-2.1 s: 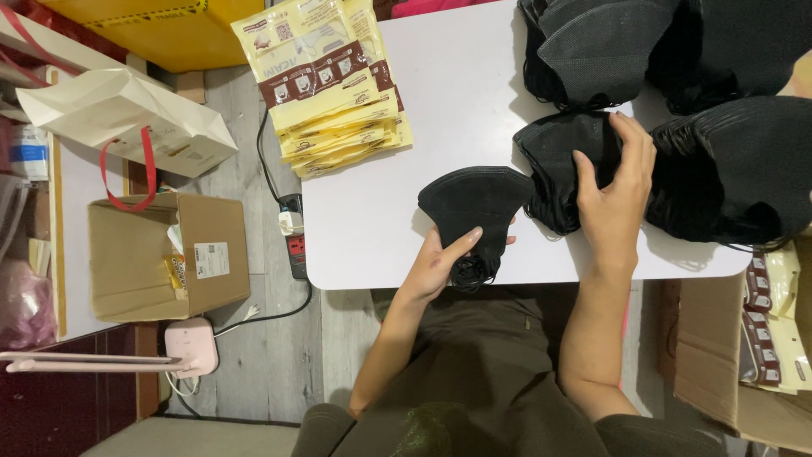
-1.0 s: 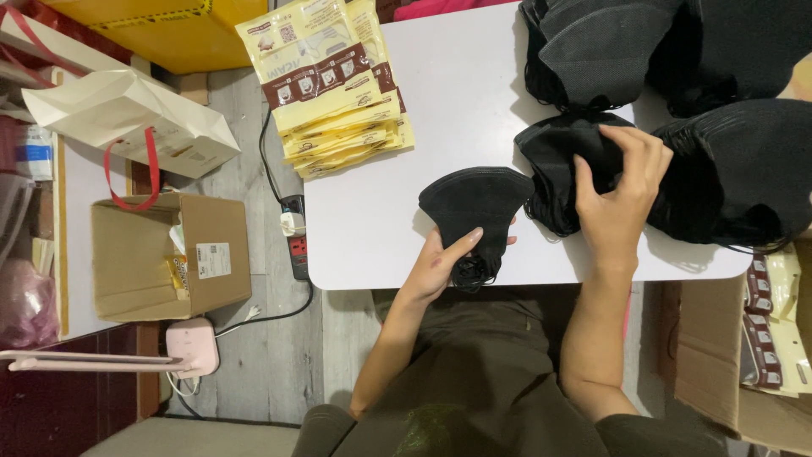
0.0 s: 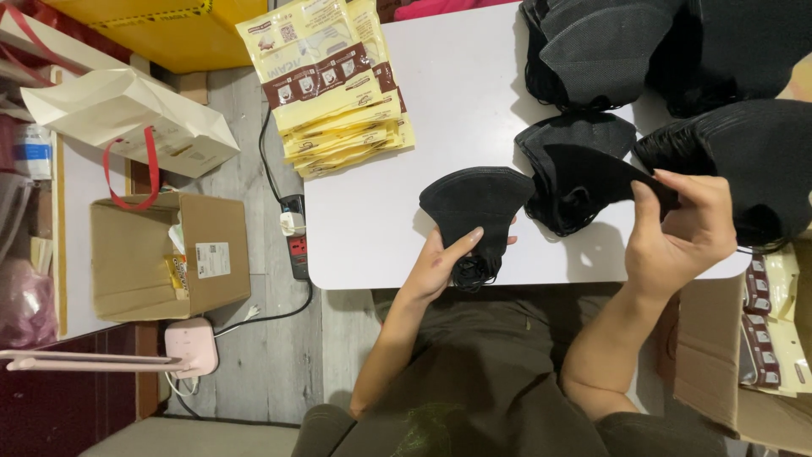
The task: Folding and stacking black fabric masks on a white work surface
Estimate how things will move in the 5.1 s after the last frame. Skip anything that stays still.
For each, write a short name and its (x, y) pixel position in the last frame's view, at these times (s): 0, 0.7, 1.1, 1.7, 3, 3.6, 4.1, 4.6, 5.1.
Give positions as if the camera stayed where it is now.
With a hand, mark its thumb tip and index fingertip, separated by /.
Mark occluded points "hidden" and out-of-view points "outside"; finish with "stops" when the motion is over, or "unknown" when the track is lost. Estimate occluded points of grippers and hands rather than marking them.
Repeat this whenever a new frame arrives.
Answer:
black fabric mask: (601, 180) (609, 208) (595, 244) (522, 285) (475, 225) stops
left hand: (481, 231)/(497, 210) (480, 233)/(497, 212) (480, 232)/(498, 213) (479, 231)/(498, 211) (471, 247)/(475, 226) (479, 245)/(483, 221) (488, 246)/(491, 220) (478, 248)/(478, 227) (433, 218)/(475, 214)
right hand: (642, 172)/(662, 176) (674, 186)/(677, 188) (639, 212)/(638, 204) (555, 264)/(561, 260) (503, 206)/(517, 206) (504, 195)/(524, 197) (506, 189)/(540, 184) (507, 194)/(530, 165) (509, 194)/(528, 175)

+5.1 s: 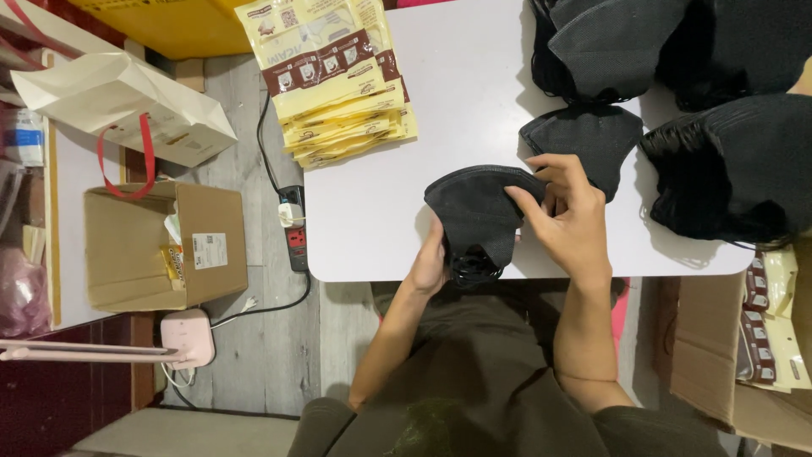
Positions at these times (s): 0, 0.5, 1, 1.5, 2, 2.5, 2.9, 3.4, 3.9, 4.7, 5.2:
left hand: (434, 211)/(476, 207) (507, 254)/(498, 208) (497, 248)/(494, 206) (497, 240)/(499, 209) (505, 234)/(509, 214) (506, 251)/(500, 213) (508, 253)/(502, 210) (498, 244)/(511, 217) stops
right hand: (512, 187)/(533, 167) (514, 187)/(536, 163) (517, 190)/(541, 159) (517, 189)/(539, 154) (513, 198)/(535, 153) (512, 196)/(527, 157) (519, 193)/(552, 144) (605, 146)/(608, 152) (603, 142)/(610, 137) (603, 146)/(618, 123) (597, 148)/(613, 122)

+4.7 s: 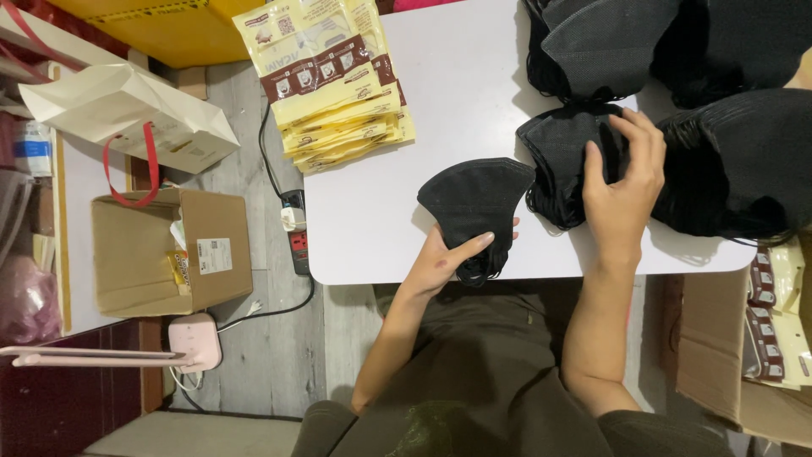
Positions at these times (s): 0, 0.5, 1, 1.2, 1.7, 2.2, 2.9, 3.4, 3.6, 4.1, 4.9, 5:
black fabric mask: (571, 154) (571, 154) (570, 154) (570, 153) (570, 156) (571, 158) (575, 168) (580, 172) (586, 173) (614, 189) (597, 221) (587, 231)
right hand: (596, 144)/(611, 121) (591, 146)/(606, 120) (582, 146)/(606, 118) (582, 145)/(605, 119) (588, 146)/(609, 121) (588, 148)/(602, 129) (612, 157)/(619, 143) (622, 157)/(620, 152) (627, 157)/(628, 156) (682, 167)/(680, 169) (661, 202)/(662, 189) (648, 205)/(654, 195)

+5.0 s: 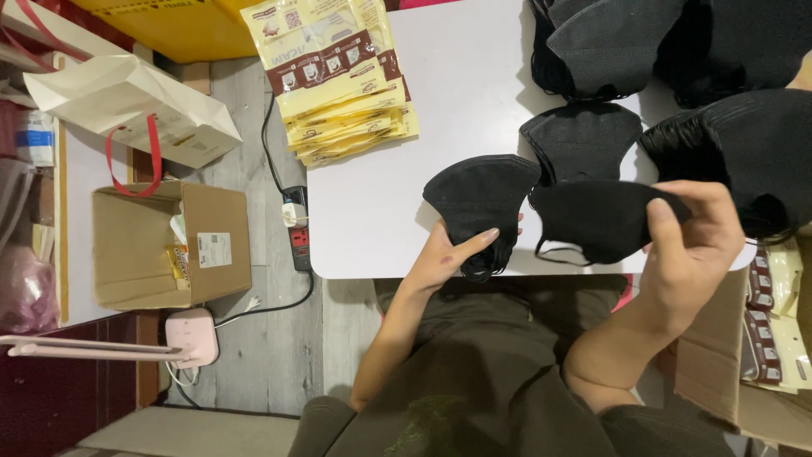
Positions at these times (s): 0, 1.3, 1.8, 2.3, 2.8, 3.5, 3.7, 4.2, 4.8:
stack of black masks: (480, 206) (485, 208) (486, 213) (487, 213) (489, 214) (487, 213) (485, 214) (489, 221) (478, 216)
black fabric mask: (601, 218) (493, 225) (487, 212) (487, 212) (489, 212) (487, 212) (485, 212) hidden hidden
left hand: (498, 234)/(511, 211) (496, 245)/(493, 211) (498, 246)/(496, 217) (498, 248)/(495, 217) (501, 249)/(498, 216) (495, 247)/(493, 214) (471, 236)/(485, 209) (460, 223)/(464, 203) (457, 214)/(466, 191)
right hand: (656, 201)/(663, 191) (530, 212)/(544, 205) (523, 189)/(547, 195) (517, 188)/(554, 196) (516, 178)/(564, 162) (514, 182)/(534, 153) (513, 181)/(529, 154) (516, 189)/(528, 162) (496, 214)/(513, 182)

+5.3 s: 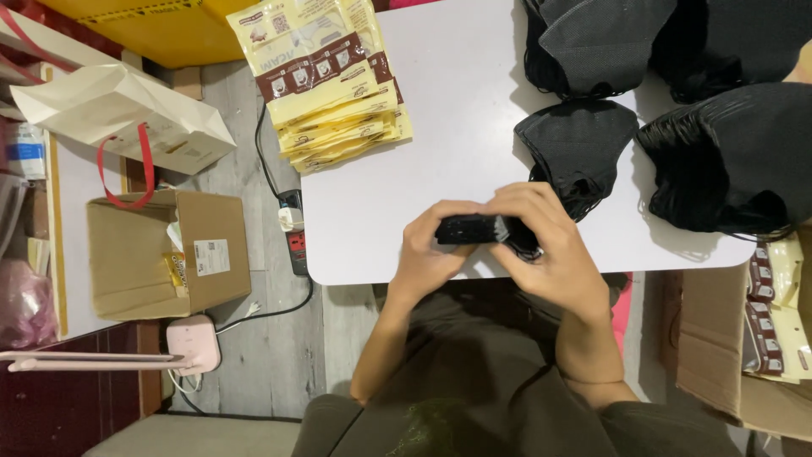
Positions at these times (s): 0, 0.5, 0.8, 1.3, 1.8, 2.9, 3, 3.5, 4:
stack of black masks: (480, 231) (469, 213) (464, 210) (460, 220) (480, 235) (497, 242) (499, 242) (496, 241) (492, 241)
left hand: (489, 233)/(478, 213) (493, 222)/(470, 201) (489, 223)/(468, 194) (487, 229)/(466, 207) (488, 247)/(477, 223) (498, 282)/(511, 232) (503, 276)/(517, 229) (505, 272)/(513, 230) (492, 250)/(502, 236)
right hand: (486, 242)/(482, 211) (456, 237)/(486, 162) (446, 242)/(474, 163) (467, 242)/(467, 175) (473, 249)/(474, 222) (510, 245)/(507, 218) stops

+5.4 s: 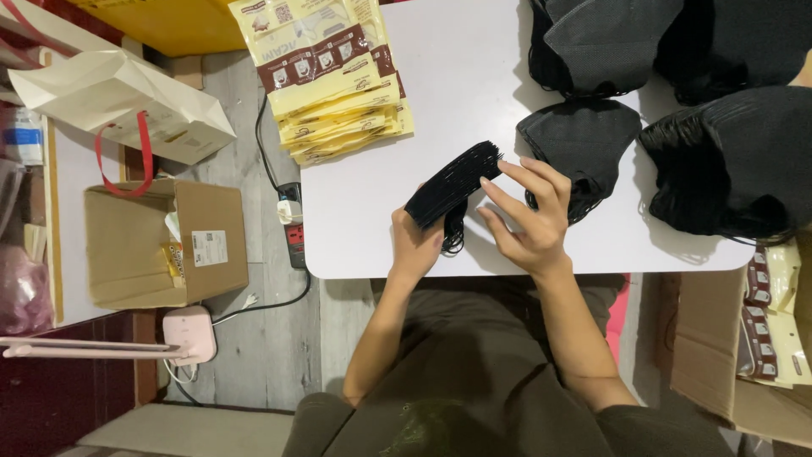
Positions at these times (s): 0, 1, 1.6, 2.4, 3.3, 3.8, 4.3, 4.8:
left hand: (446, 207)/(442, 217) (438, 212)/(442, 212) (442, 199)/(450, 175) (443, 201)/(450, 183) (443, 202)/(448, 192) (439, 208)/(450, 197) (444, 202)/(451, 174) (442, 203)/(450, 173)

